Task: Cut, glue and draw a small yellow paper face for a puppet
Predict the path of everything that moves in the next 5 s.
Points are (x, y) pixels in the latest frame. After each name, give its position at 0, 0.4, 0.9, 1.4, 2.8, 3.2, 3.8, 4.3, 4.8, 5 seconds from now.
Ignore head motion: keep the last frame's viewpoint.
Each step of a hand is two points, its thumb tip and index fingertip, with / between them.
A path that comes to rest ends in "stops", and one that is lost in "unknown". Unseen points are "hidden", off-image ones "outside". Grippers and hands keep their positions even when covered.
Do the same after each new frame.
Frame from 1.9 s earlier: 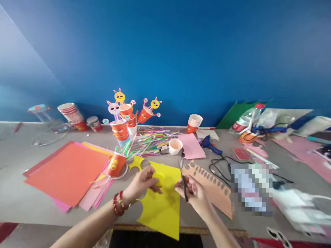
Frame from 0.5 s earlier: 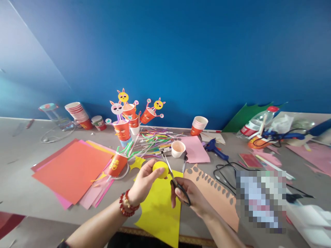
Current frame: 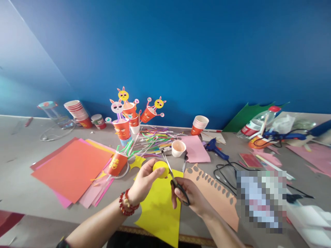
black-handled scissors: (173, 176) (172, 176) (173, 176) (183, 180) (178, 192) (205, 186) (207, 183) (212, 189) stops
small yellow paper circle: (161, 169) (161, 169) (161, 169) (155, 173) hidden hidden hidden hidden hidden hidden
yellow paper sheet with cutouts: (160, 202) (160, 202) (160, 202) (160, 202) (160, 202) (163, 200) (165, 195) (168, 195) stops
left hand: (164, 167)/(164, 167) (164, 167)/(165, 167) (164, 167)/(165, 167) (161, 171)/(159, 168) (191, 221)/(187, 193) (160, 193)/(165, 179) (158, 196)/(163, 180) stops
right hand: (174, 189)/(174, 194) (174, 188)/(174, 194) (174, 188)/(175, 195) (177, 190)/(184, 188) (179, 202)/(181, 204) (208, 196)/(208, 194) (207, 189)/(204, 190) (173, 186)/(171, 172) (186, 176)/(184, 170) (174, 182)/(171, 173)

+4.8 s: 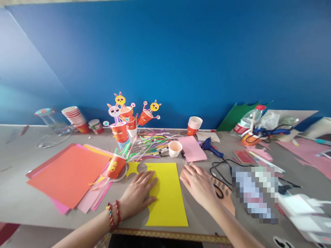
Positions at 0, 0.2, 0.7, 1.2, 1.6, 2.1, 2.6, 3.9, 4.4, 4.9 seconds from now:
pink paper sheet with cutouts: (192, 149) (192, 149) (192, 149) (192, 149) (192, 149) (191, 148) (201, 143) (158, 183) stops
left hand: (155, 197)/(159, 180) (156, 196)/(160, 179) (146, 186)/(148, 177) (140, 178)/(149, 173) (155, 190)/(162, 179) (154, 186)/(159, 176) (153, 188)/(159, 183) (165, 201)/(167, 203) (166, 204)/(172, 203) (167, 203)/(169, 205)
right hand: (183, 175)/(181, 170) (172, 181)/(168, 173) (165, 182)/(160, 176) (165, 183)/(160, 175) (166, 183)/(161, 176) (203, 161)/(195, 150) (214, 153)/(212, 150) (182, 202)/(176, 201) (178, 197)/(177, 200) (175, 195)/(177, 195)

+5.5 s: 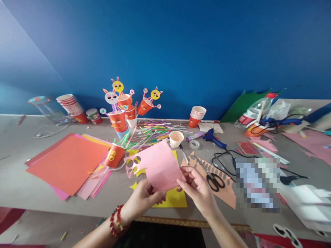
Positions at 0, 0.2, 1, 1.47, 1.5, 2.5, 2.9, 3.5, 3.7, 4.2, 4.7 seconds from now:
pink paper sheet with cutouts: (159, 167) (160, 166) (163, 163) (163, 160) (163, 161) (194, 165) (178, 172) (168, 169) (166, 179) (165, 175) (151, 165)
left hand: (168, 190)/(165, 194) (166, 187)/(161, 196) (168, 183)/(165, 195) (170, 182)/(163, 198) (169, 181)/(163, 198) (153, 176)/(156, 182) (172, 182)/(172, 189) (159, 185)/(158, 194) (153, 186)/(155, 199) (171, 188)/(172, 188) (160, 174)/(162, 175)
right hand: (178, 179)/(178, 171) (180, 178)/(180, 170) (171, 182)/(172, 182) (194, 166)/(196, 173) (200, 164)/(201, 171) (205, 174)/(203, 177) (181, 181)/(178, 183) (181, 187)/(189, 199) (181, 187)/(184, 202) (178, 182)/(181, 197) (218, 182)/(218, 181)

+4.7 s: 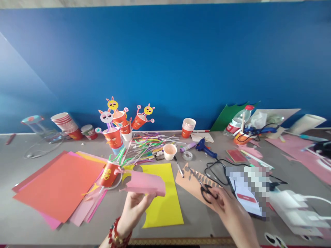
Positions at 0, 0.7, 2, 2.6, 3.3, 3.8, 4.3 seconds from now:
black-handled scissors: (202, 186) (189, 190) (164, 187) (162, 184) (173, 187) (168, 186) (167, 184)
pink paper sheet with cutouts: (145, 183) (144, 171) (145, 163) (144, 162) (140, 166) (147, 167) (149, 166)
left hand: (154, 192)/(157, 192) (152, 175)/(154, 174) (153, 175)/(157, 174) (149, 174)/(152, 175) (146, 168)/(148, 169) (154, 172)/(158, 172) (154, 174)/(159, 174)
right hand: (210, 193)/(211, 192) (192, 207)/(186, 204) (166, 201)/(163, 206) (164, 198)/(164, 205) (175, 202)/(179, 207) (172, 202)/(176, 208) (171, 198)/(174, 207)

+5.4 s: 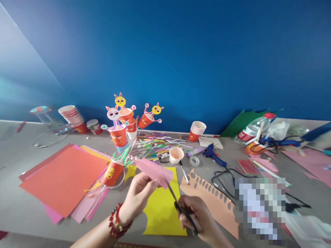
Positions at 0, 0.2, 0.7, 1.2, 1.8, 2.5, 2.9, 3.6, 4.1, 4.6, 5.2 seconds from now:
pink paper sheet with cutouts: (154, 172) (154, 171) (156, 172) (159, 170) (163, 171) (168, 174) (168, 177) (178, 177) (178, 176) (184, 179) (188, 175)
left hand: (161, 179)/(163, 181) (161, 180)/(163, 182) (160, 178)/(164, 183) (158, 176)/(162, 188) (161, 186)/(160, 198) (162, 183)/(158, 196) (162, 182)/(159, 195) (168, 187)/(164, 202) (169, 186)/(165, 200) (169, 183)/(166, 197) (173, 183)/(174, 195)
right hand: (180, 215)/(184, 217) (180, 215)/(185, 218) (174, 217)/(187, 219) (171, 217)/(186, 219) (176, 220)/(182, 220) (173, 217)/(184, 220) (171, 219)/(184, 225) (184, 216)/(176, 218) (183, 216)/(183, 220) (181, 218)/(178, 221) (180, 212)/(181, 220)

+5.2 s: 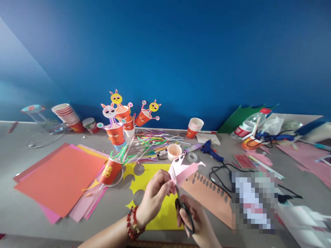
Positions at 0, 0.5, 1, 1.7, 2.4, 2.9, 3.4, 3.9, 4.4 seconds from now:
black-handled scissors: (177, 192) (189, 189) (197, 179) (181, 178) (169, 191) (170, 191) (171, 193) (173, 195) (174, 196)
pink paper sheet with cutouts: (185, 171) (197, 170) (191, 178) stops
small pink paper cutout: hidden (185, 178) (179, 186) (163, 181) (163, 180) (164, 179) (164, 181) stops
left hand: (171, 180)/(172, 191) (186, 176)/(183, 185) (182, 184)/(177, 190) (165, 179)/(164, 188) (164, 178)/(164, 185) (165, 178)/(165, 186) (167, 179)/(166, 188) (168, 180)/(167, 190) (169, 180)/(169, 189)
right hand: (178, 207)/(179, 215) (185, 200)/(187, 210) (184, 190)/(186, 188) (173, 188)/(173, 190) (169, 207)/(169, 209) (168, 208)/(172, 209) (172, 212)/(174, 213) (175, 215)/(177, 214) (176, 216)/(182, 216)

